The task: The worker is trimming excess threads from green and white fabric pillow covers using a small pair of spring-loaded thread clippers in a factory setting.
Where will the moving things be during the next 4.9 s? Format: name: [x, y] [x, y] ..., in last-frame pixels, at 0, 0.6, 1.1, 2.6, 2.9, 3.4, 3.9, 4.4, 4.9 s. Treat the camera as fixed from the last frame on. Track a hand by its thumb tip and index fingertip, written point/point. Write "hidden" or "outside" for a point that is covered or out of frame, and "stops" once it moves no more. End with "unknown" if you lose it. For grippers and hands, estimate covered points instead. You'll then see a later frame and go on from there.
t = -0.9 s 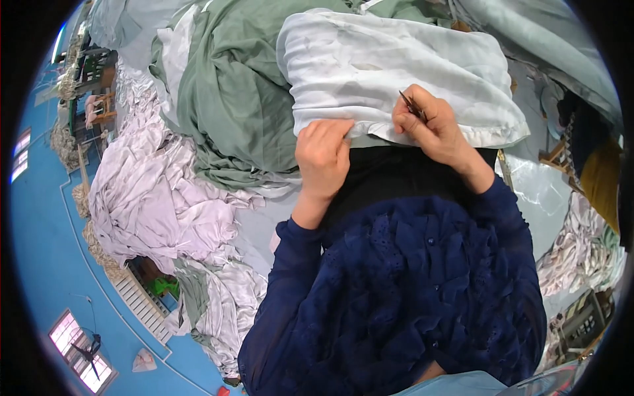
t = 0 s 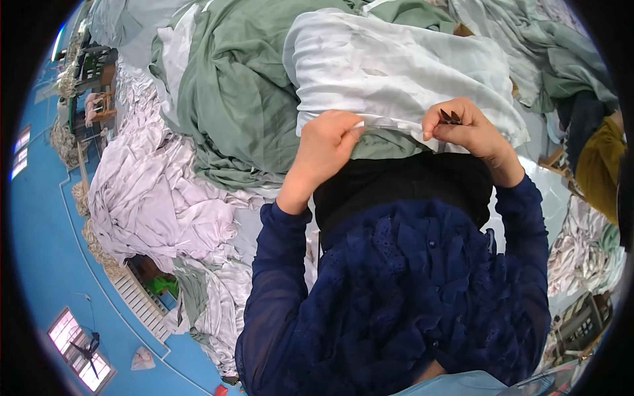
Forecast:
white and green fabric pillow cover: [401, 81] [405, 75] [411, 70] [414, 84] [413, 86] [412, 85] [412, 90] [410, 96] [408, 97]
small black thread clippers: [451, 119] [468, 94] [431, 92] [470, 129] [485, 119] [497, 138] [467, 188] [444, 186] [418, 184]
left hand: [360, 131]/[358, 121] [375, 99]/[362, 119] [393, 99]/[387, 111] [449, 143]/[451, 152] [445, 147]/[446, 156] [443, 163]/[442, 187] [434, 149]/[443, 163] [403, 175]/[406, 185] [400, 177]/[405, 187]
right hand: [436, 133]/[430, 137] [450, 105]/[446, 106] [412, 95]/[412, 101] [454, 139]/[463, 154] [469, 124]/[482, 144] [475, 135]/[483, 154] [448, 183]/[450, 183] [471, 191]/[457, 188] [428, 181]/[419, 198]

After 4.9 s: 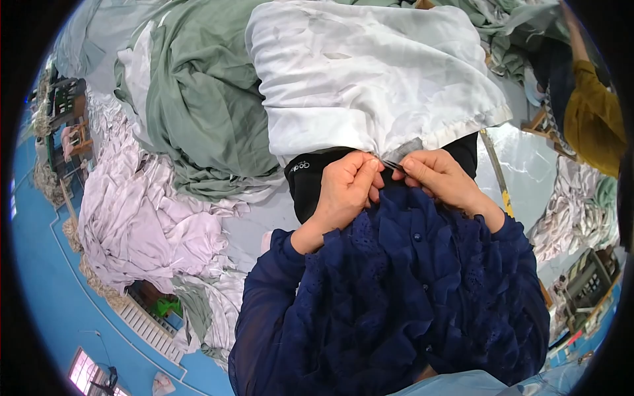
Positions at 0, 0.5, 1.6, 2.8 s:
white and green fabric pillow cover: [371, 77] [370, 76] [370, 77] [392, 49]
small black thread clippers: [394, 166] [391, 163] [389, 161] [454, 96]
left hand: [374, 162]/[381, 172] [377, 163]/[384, 173] [381, 167]/[389, 175] [354, 87]/[371, 95]
right hand: [405, 161]/[398, 181] [399, 158]/[394, 179] [397, 157]/[394, 178] [457, 102]/[440, 97]

